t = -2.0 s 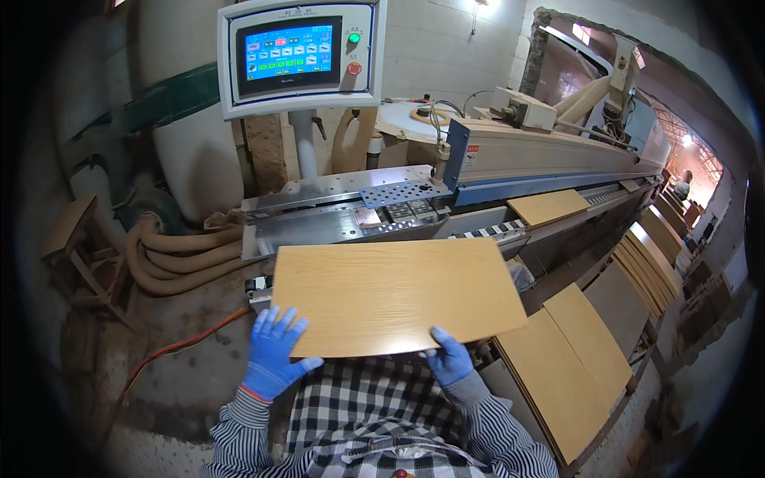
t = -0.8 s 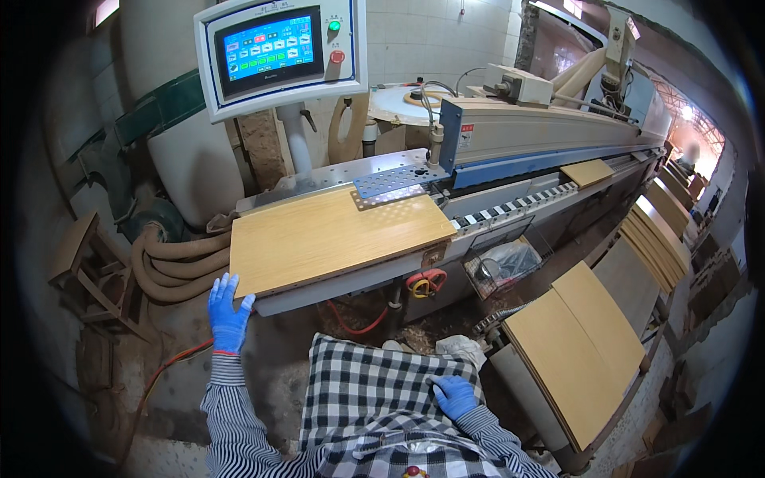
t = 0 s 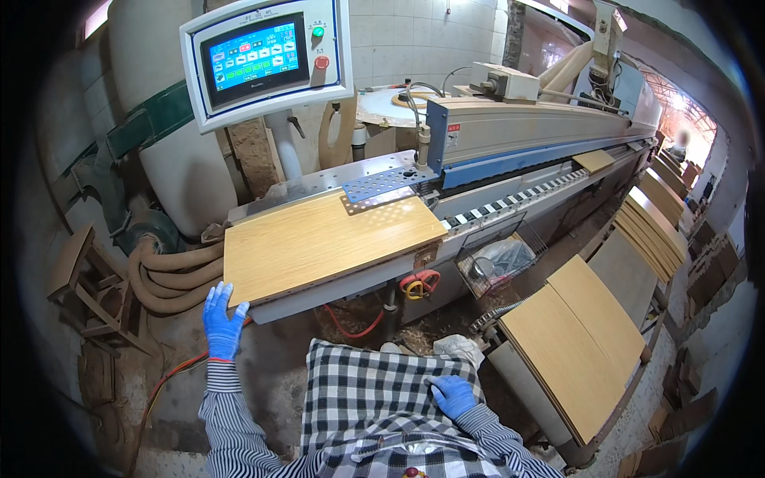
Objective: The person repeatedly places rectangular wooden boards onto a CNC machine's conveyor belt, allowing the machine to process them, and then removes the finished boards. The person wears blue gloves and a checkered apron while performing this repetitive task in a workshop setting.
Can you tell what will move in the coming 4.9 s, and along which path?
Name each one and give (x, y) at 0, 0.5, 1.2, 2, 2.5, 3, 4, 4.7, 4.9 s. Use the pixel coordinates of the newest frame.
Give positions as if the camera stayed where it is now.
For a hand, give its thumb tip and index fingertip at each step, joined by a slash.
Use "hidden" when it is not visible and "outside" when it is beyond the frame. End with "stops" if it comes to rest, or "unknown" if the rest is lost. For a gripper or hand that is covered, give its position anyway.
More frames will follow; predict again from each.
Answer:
light wooden board: (330, 244) (342, 239) (620, 153) stops
light wooden board: (561, 361) (561, 361) (573, 358) (558, 363) (546, 359) (379, 297) (308, 246) (318, 247) (321, 246)
left hand: (245, 308)/(229, 286) (260, 304)/(236, 279) (291, 279)/(281, 261) (289, 277)/(281, 263) (301, 289)/(290, 269) (320, 369)/(292, 333) (256, 303)/(230, 284) (237, 308)/(226, 290) unknown
right hand: (432, 389)/(430, 380) (432, 388)/(429, 378) (500, 328)/(498, 312) (557, 404)/(546, 403) (556, 404)/(554, 397) (414, 334)/(405, 331) (430, 392)/(427, 381) stops

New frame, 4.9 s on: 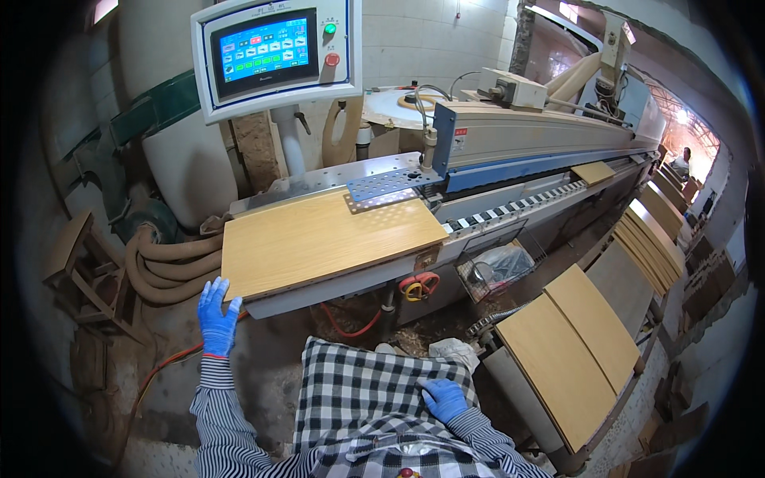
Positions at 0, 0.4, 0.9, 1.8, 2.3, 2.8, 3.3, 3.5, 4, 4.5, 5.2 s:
light wooden board: (331, 243) (337, 241) (382, 235) (625, 172) stops
light wooden board: (555, 369) (555, 369) (555, 369) (554, 374) (548, 375) (464, 311) (324, 268) (312, 248) (321, 240) (327, 241) (330, 243)
right hand: (423, 394)/(422, 383) (424, 393)/(421, 383) (469, 362)/(469, 355) (500, 395)/(486, 402) (550, 421)/(547, 416) (491, 365)/(481, 363) (360, 297)/(355, 295) (392, 305)/(377, 293) (431, 385)/(429, 376) stops

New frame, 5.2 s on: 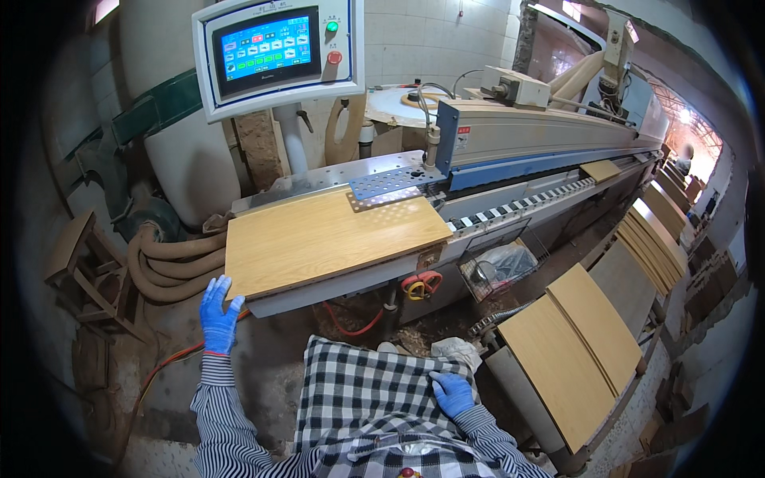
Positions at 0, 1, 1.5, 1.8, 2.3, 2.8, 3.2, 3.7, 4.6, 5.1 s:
light wooden board: (333, 241) (525, 210) stops
light wooden board: (555, 368) (564, 371) (552, 384) (549, 381) (513, 331) (339, 275) (328, 242) (344, 242) hidden hidden
light wooden board: (595, 324) (595, 324) (595, 324) (595, 324) (595, 324) (595, 324) (595, 324) (595, 324) (585, 331) (579, 335)
small stack of wooden boards: hidden (583, 337) (583, 337) (583, 337) (583, 337) (583, 337) (583, 337) (583, 337) (567, 340) (562, 344)
left hand: (240, 300)/(228, 281) (295, 277)/(287, 255) (294, 274)/(288, 257) (295, 277)/(288, 259) (320, 302)/(304, 270) (271, 350)/(246, 322) (259, 299)/(239, 275) (231, 294)/(212, 270) unknown
right hand: (434, 384)/(431, 375) (495, 342)/(495, 327) (510, 405)/(497, 408) (554, 416)/(542, 415) (539, 387)/(533, 378) (368, 308)/(362, 302) (431, 310)/(433, 332) (543, 398)/(547, 398) (597, 305)/(610, 303) (596, 303)/(605, 310)

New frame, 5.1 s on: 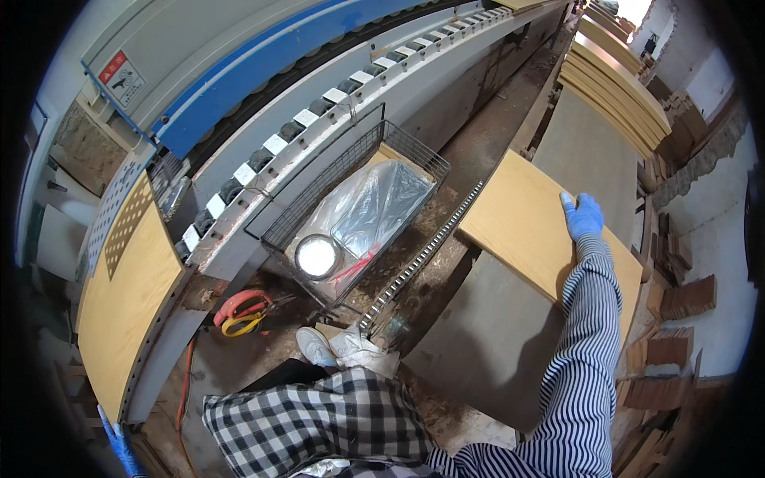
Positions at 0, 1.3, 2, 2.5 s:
light wooden board: hidden (122, 318) (163, 247) (163, 247)
light wooden board: (547, 239) (536, 340) (530, 330) (513, 323)
small stack of wooden boards: (525, 269) (569, 412) stops
right hand: (563, 197)/(578, 201) (426, 347)/(415, 327) (505, 362)/(486, 373) (540, 381)/(537, 369)

